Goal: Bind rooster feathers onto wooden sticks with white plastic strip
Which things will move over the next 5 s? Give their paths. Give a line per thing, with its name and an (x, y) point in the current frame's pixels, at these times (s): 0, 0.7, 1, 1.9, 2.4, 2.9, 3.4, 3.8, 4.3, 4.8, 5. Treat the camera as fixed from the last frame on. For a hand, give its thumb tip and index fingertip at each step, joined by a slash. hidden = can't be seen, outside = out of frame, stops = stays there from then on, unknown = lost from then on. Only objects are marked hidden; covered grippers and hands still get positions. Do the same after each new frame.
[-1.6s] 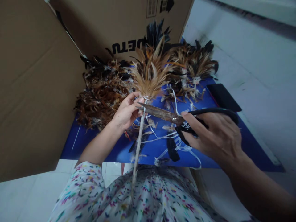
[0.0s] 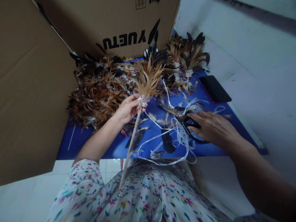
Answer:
feather duster on wooden stick: (144, 94) (148, 105) (147, 107) (146, 107) (145, 108) (146, 110) (148, 109) (147, 112) stops
large black-handled scissors: (183, 118) (192, 121) stops
left hand: (144, 99)/(143, 98) (149, 111)/(145, 107) (149, 112)/(143, 107) (146, 114)/(138, 106) (144, 110)/(141, 111) (146, 110)/(143, 111) (145, 107)/(140, 108) (146, 109)/(142, 109) (146, 110)/(142, 110) stops
right hand: (190, 122)/(188, 115) (154, 113)/(154, 107) (152, 115)/(152, 110) (148, 110)/(150, 110) (148, 109)/(150, 111) (148, 109)/(150, 110) (150, 107)/(152, 109) (150, 110)/(149, 111) (154, 112)/(151, 114) stops

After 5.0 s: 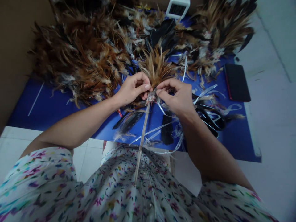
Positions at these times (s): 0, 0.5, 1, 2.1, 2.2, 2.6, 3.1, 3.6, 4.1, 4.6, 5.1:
left hand: (154, 86)/(147, 85) (157, 95)/(151, 93) (159, 101)/(150, 94) (159, 99)/(149, 98) (159, 99)/(150, 97) (158, 99)/(150, 97) stops
right hand: (158, 91)/(156, 90) (156, 94)/(155, 96) (155, 96)/(154, 97) (154, 96)/(152, 96) (153, 95)/(153, 94) (154, 90)/(153, 92) (159, 93)/(157, 88) (156, 94)/(151, 92) (156, 95)/(152, 95) (155, 95)/(153, 95) (155, 94)/(151, 94)

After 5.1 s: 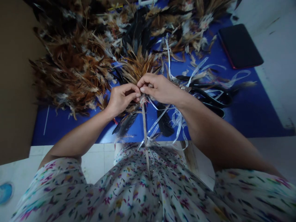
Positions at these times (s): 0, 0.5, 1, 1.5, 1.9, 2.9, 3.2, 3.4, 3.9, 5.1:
feather duster on wooden stick: (141, 91) (141, 92) (141, 91) (140, 93) (140, 94) (141, 91) (140, 90) (140, 89) (139, 87) (135, 82)
left hand: (144, 95)/(139, 95) (145, 95)/(139, 96) (145, 95)/(138, 94) (145, 92)/(137, 94) (144, 92)/(137, 94) (142, 92)/(135, 91) (140, 92)/(135, 90) (138, 91)/(135, 90) (135, 87)/(134, 87) (133, 83)/(130, 80)
right hand: (141, 89)/(138, 90) (141, 88)/(138, 90) (142, 89)/(142, 91) (142, 91)/(141, 93) (142, 92)/(142, 94) (144, 89)/(139, 89) (144, 88)/(139, 90) (144, 89)/(139, 89) (141, 86)/(137, 87) (132, 79)/(133, 71)

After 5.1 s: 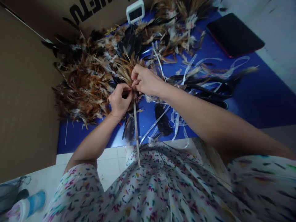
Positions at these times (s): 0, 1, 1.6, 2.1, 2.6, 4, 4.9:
right hand: (130, 88)/(129, 81) (134, 89)/(130, 80) (139, 89)/(134, 80) (140, 89)/(139, 78) stops

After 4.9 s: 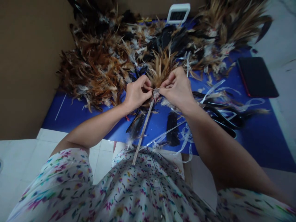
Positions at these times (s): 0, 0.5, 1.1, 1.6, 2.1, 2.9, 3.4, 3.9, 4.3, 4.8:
feather duster on wooden stick: (156, 88) (157, 84) (166, 68) (160, 42) (125, 25) (122, 38) (123, 57) (127, 48) (126, 40) (129, 44)
tangled white plastic strip: (186, 133) (186, 133) (186, 133) (186, 133) (186, 133) (179, 105) (183, 99) (179, 103) stops
left hand: (155, 91)/(151, 88) (146, 87)/(150, 80) (147, 77)/(146, 79) (153, 82)/(155, 83) (136, 61)/(137, 64) (125, 54)/(129, 55) (121, 53)/(126, 50) (128, 59)/(132, 60) (126, 60)/(132, 61) (130, 62)/(134, 64)

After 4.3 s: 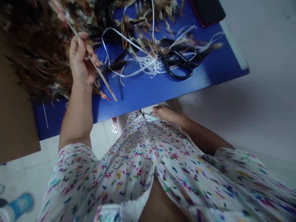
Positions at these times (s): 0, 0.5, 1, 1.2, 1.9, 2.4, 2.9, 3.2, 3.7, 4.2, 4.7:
feather duster on wooden stick: (64, 14) (69, 17) (79, 30) (81, 34) (48, 3) outside outside outside outside outside outside
large black-handled scissors: (172, 57) (172, 57) (172, 57) (172, 57) (172, 57) (172, 57) (172, 34) (162, 21) (139, 10) stops
tangled white plastic strip: (149, 64) (149, 64) (149, 64) (149, 64) (149, 64) (146, 50) (144, 63) (128, 48) (116, 23) stops
left hand: (78, 37)/(84, 37) (84, 39)/(87, 39) (87, 41)/(90, 42) (88, 42)/(91, 42) (78, 34)/(84, 40) (73, 36)/(78, 39) (74, 36)/(79, 39) (67, 31)/(73, 35) outside (7, 1)/(21, 11) (49, 11)/(57, 19)
right hand: (153, 114)/(154, 115) (161, 64)/(156, 55) unknown

